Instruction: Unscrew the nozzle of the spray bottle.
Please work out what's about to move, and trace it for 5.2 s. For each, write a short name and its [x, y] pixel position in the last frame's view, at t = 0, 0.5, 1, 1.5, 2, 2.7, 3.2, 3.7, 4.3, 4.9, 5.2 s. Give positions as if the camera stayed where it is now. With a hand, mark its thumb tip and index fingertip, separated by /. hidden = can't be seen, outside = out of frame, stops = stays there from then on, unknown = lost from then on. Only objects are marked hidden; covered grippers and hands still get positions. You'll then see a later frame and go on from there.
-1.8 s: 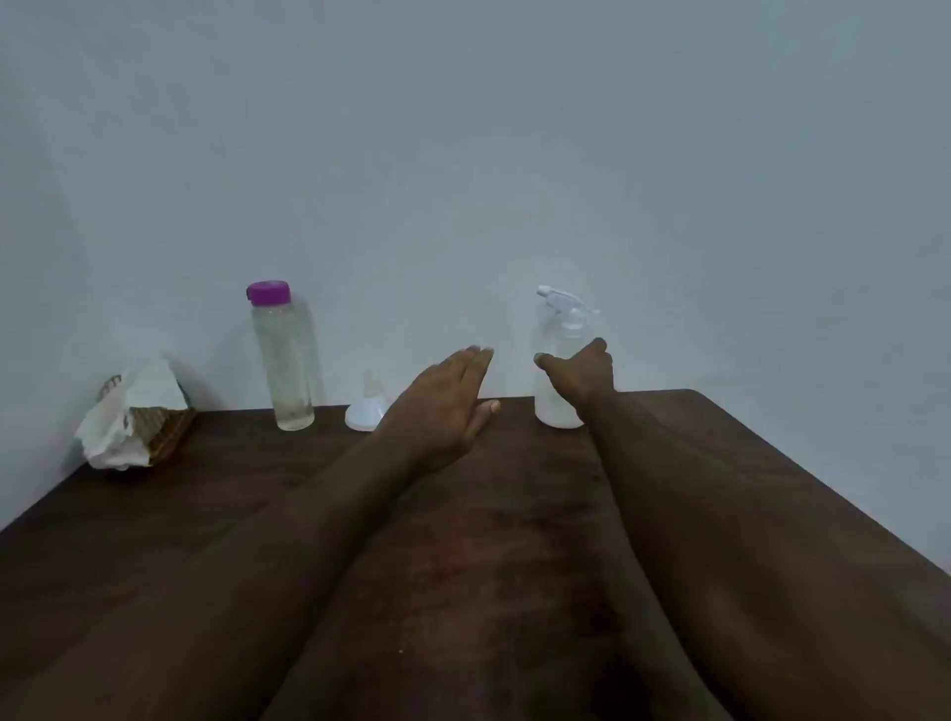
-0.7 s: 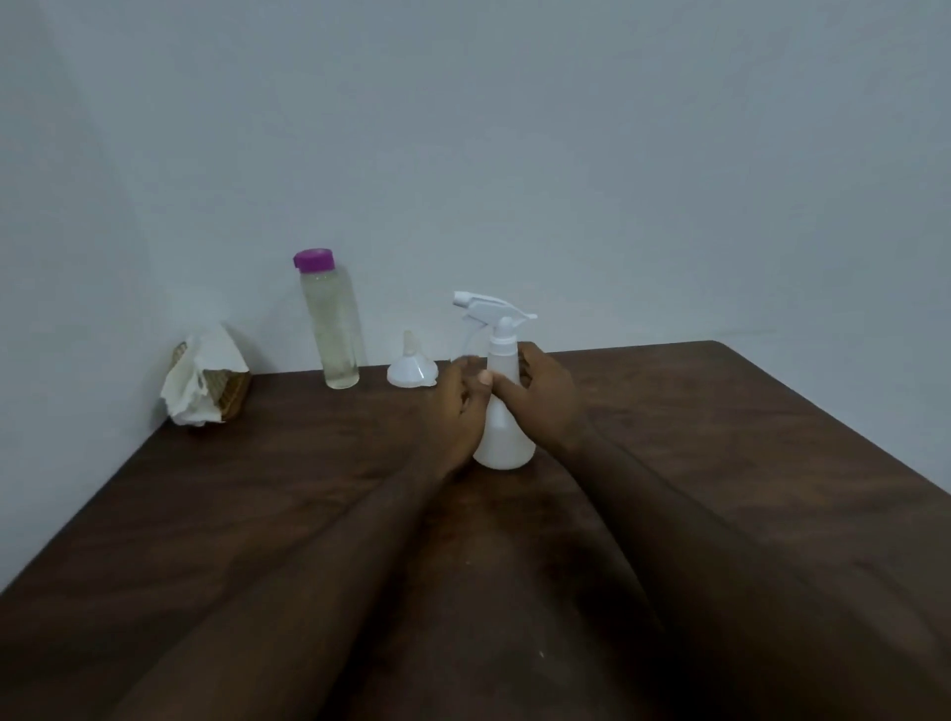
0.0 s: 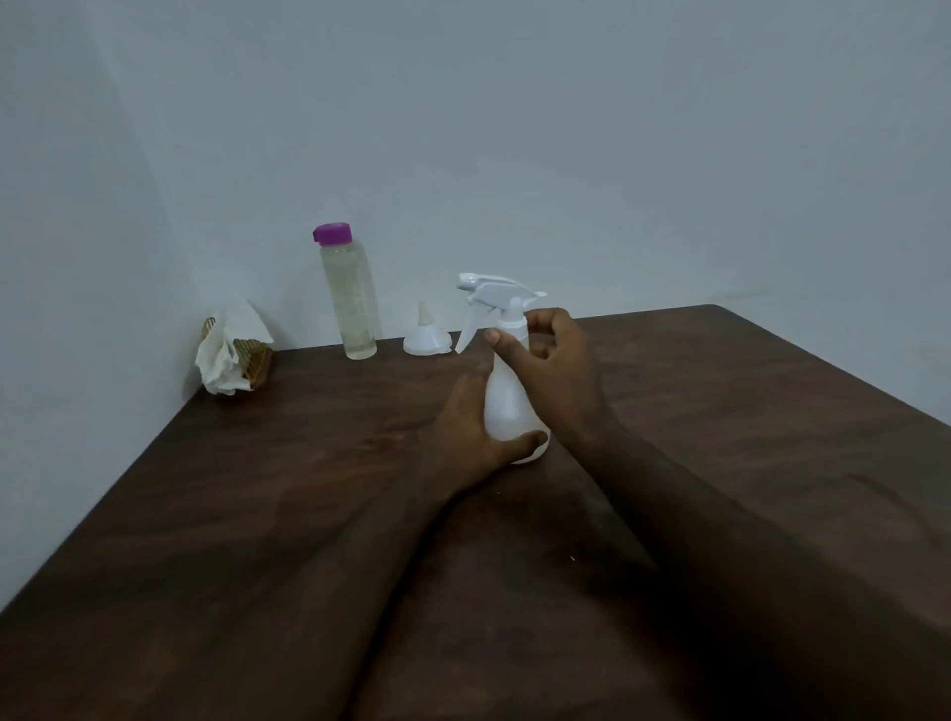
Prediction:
left hand: [544, 433]/[489, 357] [533, 429]/[495, 358] [545, 428]/[496, 365] [536, 432]/[504, 371] [533, 395]/[429, 318] [533, 371]/[450, 314] [533, 381]/[439, 317] [525, 372]/[438, 322] [530, 383]/[439, 332] [528, 387]/[427, 329] [528, 394]/[436, 337]
right hand: [490, 331]/[517, 321] [490, 320]/[510, 348] [483, 328]/[501, 346] [479, 331]/[514, 359] [485, 335]/[512, 329] [501, 330]/[491, 334] [487, 328]/[501, 325] [487, 336]/[504, 327] [501, 325]/[489, 327] [500, 329]/[492, 337] [480, 334]/[492, 315]

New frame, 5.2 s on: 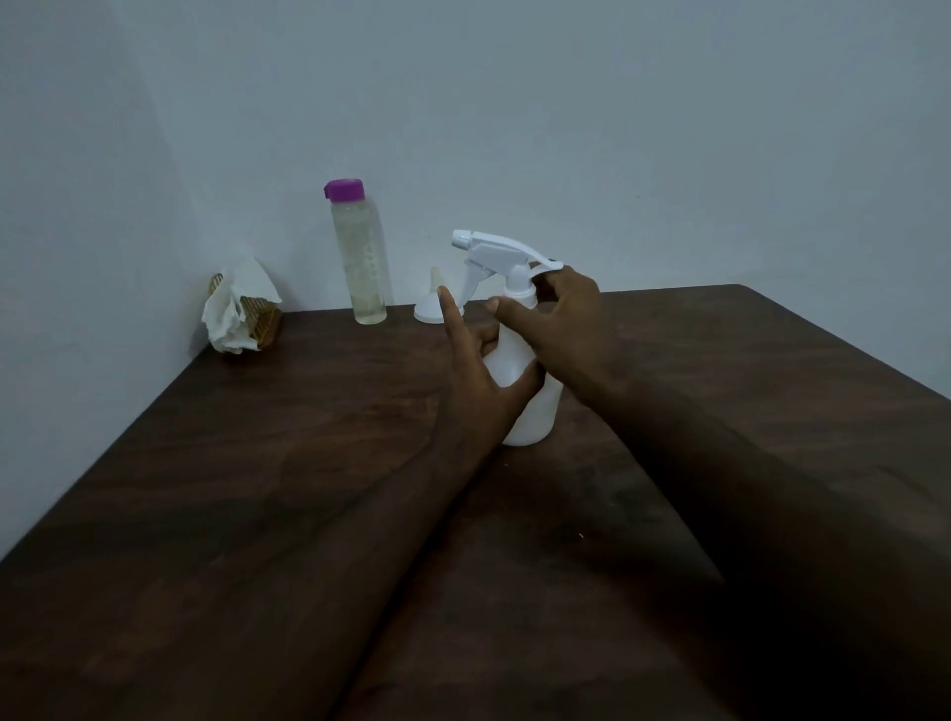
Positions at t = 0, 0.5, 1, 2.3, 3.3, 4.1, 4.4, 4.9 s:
translucent white spray bottle body: [523, 381] [514, 380] [505, 378] [499, 375] [487, 368] [476, 363] stops
white trigger nozzle with tube: [505, 259] [499, 258] [497, 233] [621, 182] [692, 304] [656, 340] [663, 326] [660, 313]
left hand: [541, 366]/[447, 303] [531, 358]/[429, 294] [518, 356]/[489, 333] [505, 353]/[485, 339] [491, 348]/[465, 325] [476, 342]/[446, 317] stops
right hand: [494, 300]/[508, 280] [502, 292]/[512, 254] [498, 289]/[516, 274] [613, 198]/[597, 181] [689, 283]/[668, 301] [658, 295]/[639, 330] [653, 297]/[627, 326] [647, 283]/[625, 315]

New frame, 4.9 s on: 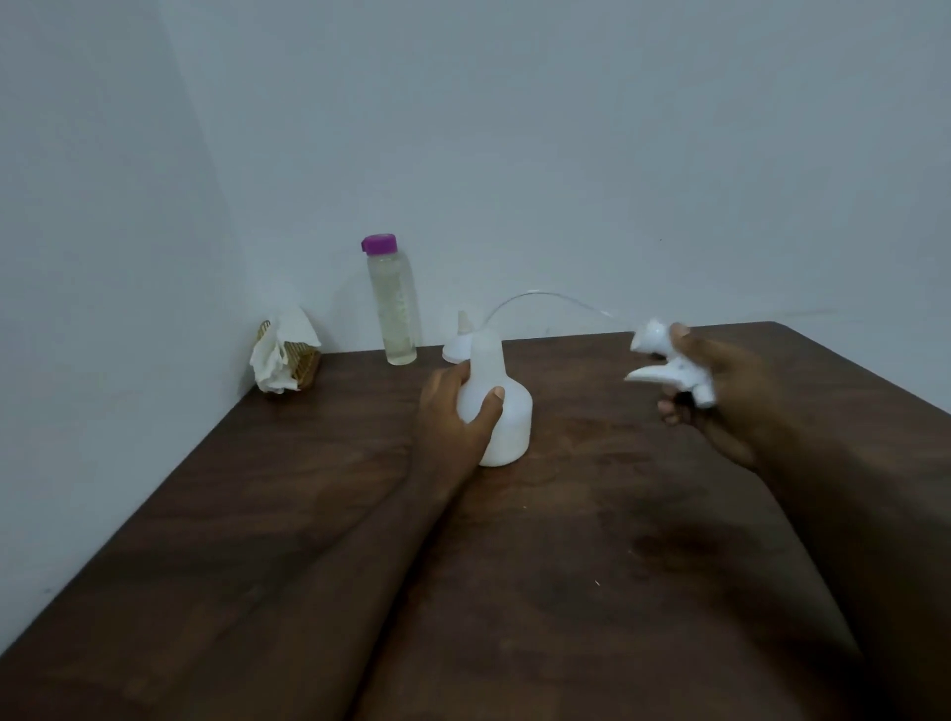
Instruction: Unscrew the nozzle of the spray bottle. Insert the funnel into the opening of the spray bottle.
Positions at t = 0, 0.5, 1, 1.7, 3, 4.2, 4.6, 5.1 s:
white trigger nozzle with tube: [672, 361] [654, 375] [656, 374] [763, 335] [682, 423] stops
white plastic funnel: [461, 343] [461, 343] [461, 343] [461, 343] [461, 343] [462, 346] [480, 307] [484, 268]
left hand: [497, 388]/[471, 362] [497, 386]/[472, 360] [495, 387]/[471, 365] [498, 389]/[472, 369] [450, 365]/[473, 391] [425, 355]/[437, 359] [428, 347]/[415, 333] [442, 293]/[455, 300]
right hand: [660, 331]/[640, 362] [655, 332]/[638, 365] [651, 334]/[632, 364] [764, 304]/[748, 325] [526, 377]/[550, 413] [452, 361]/[482, 349] [476, 320]/[496, 308] [489, 214]/[500, 282]

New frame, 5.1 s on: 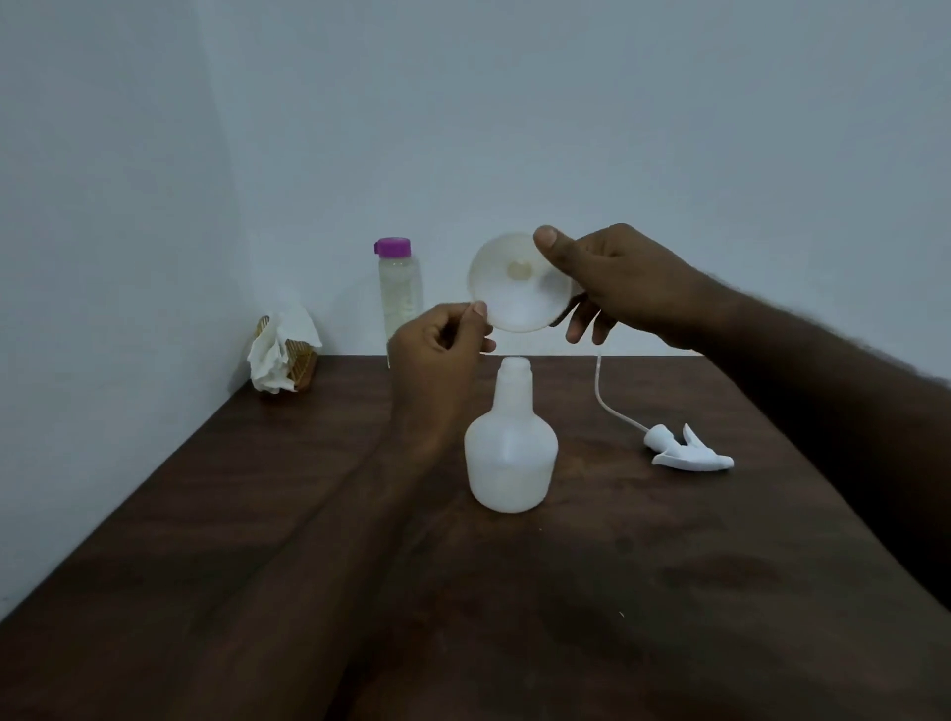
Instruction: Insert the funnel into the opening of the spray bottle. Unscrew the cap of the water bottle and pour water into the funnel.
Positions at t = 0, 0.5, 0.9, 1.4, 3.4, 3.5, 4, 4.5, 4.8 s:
white plastic funnel: [520, 281] [510, 290] [516, 313] [514, 331] [530, 332] stops
clear water bottle: [400, 299] [400, 299] [400, 299] [400, 299] [400, 299] [400, 299] [366, 312] [323, 356] [316, 451]
purple bottle cap: [392, 247] [392, 247] [392, 247] [392, 247] [392, 247] [392, 247] [389, 249] [349, 274] [354, 315]
left hand: [475, 303]/[487, 312] [444, 264]/[462, 299] [451, 284]/[475, 321] [463, 350]/[479, 336] [339, 331]/[361, 342] [340, 328]/[360, 337] [338, 338]/[358, 347] [323, 354]/[350, 373] [332, 397]/[359, 435]
right hand: [538, 226]/[535, 297] [543, 259]/[560, 312] [554, 291]/[564, 335] [592, 296]/[565, 290] [368, 327]/[419, 316] [372, 311]/[420, 302] [374, 303]/[408, 296] [329, 345]/[372, 331] [322, 417]/[367, 386]

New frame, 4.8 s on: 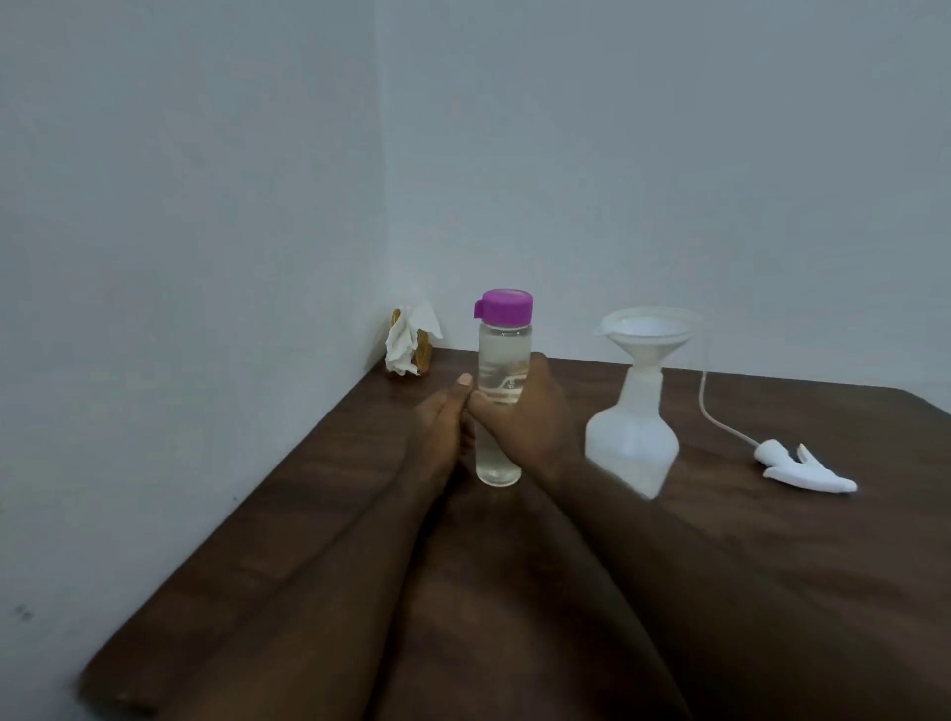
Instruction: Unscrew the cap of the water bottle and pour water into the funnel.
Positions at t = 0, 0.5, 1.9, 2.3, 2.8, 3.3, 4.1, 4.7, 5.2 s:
clear water bottle: [502, 403] [615, 486] [615, 484] [614, 487] [612, 491] [616, 484] stops
purple bottle cap: [505, 308] [637, 361] [643, 368] [650, 367] [650, 372] [670, 372] [658, 368] [665, 370] [655, 358]
left hand: [468, 377]/[485, 413] [577, 348]/[597, 379] [665, 373]/[643, 329] [678, 377]/[667, 348] [666, 372]/[669, 360] [608, 319]/[621, 331] [570, 265]/[622, 302] [582, 335]/[609, 310] [667, 348]/[631, 319]
right hand: [467, 391]/[502, 371] [574, 478]/[597, 422] [569, 426]/[592, 373] [577, 443]/[585, 428] [564, 442]/[587, 388] [572, 429]/[596, 404] [573, 427]/[599, 402] [569, 425]/[596, 398] [566, 423]/[594, 385]

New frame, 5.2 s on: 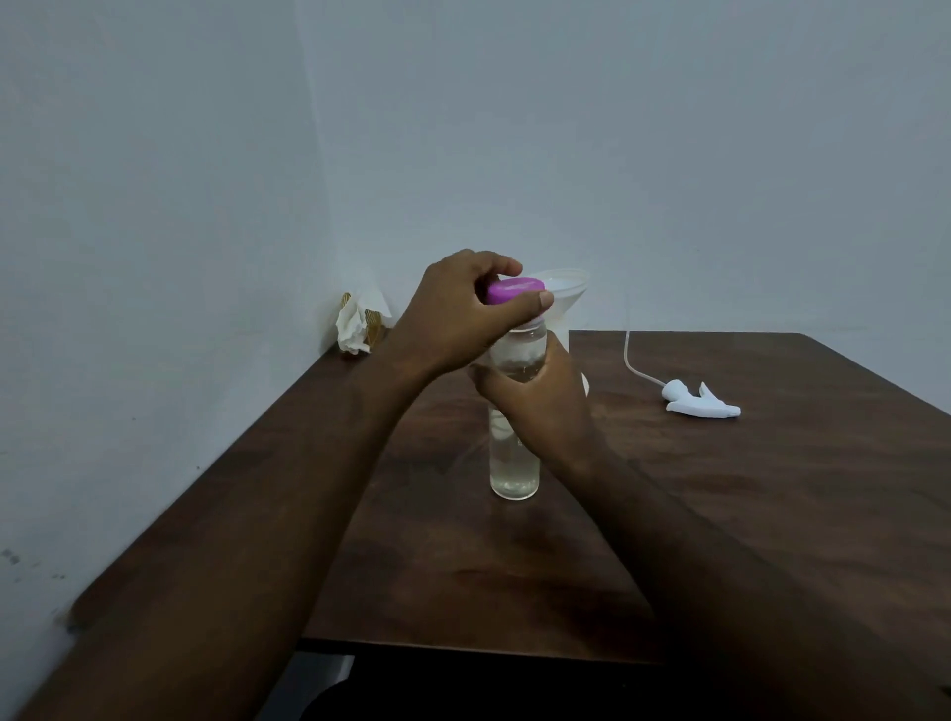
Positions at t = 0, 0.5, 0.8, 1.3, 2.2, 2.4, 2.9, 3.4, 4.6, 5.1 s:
clear water bottle: [516, 409] [517, 399] [516, 399] [517, 397] [608, 368] [628, 358] [633, 347] [671, 333] [692, 314] [696, 316]
purple bottle cap: [516, 297] [485, 279] [442, 321] [439, 423] [453, 422] [453, 422] [453, 422] hidden hidden hidden
left hand: [543, 295]/[520, 275] [484, 246]/[490, 270] [443, 312]/[440, 301] [456, 435]/[432, 392] [497, 271]/[505, 305] [505, 274]/[511, 296] [507, 285]/[517, 307] [514, 289]/[516, 300] stops
right hand: [475, 365]/[499, 334] [476, 368]/[501, 343] [478, 370]/[510, 344] [487, 375]/[511, 349] [569, 351]/[601, 328] [590, 340]/[623, 322] [596, 341]/[626, 319] [625, 329]/[640, 294] [644, 325]/[651, 290] [644, 323]/[647, 286]

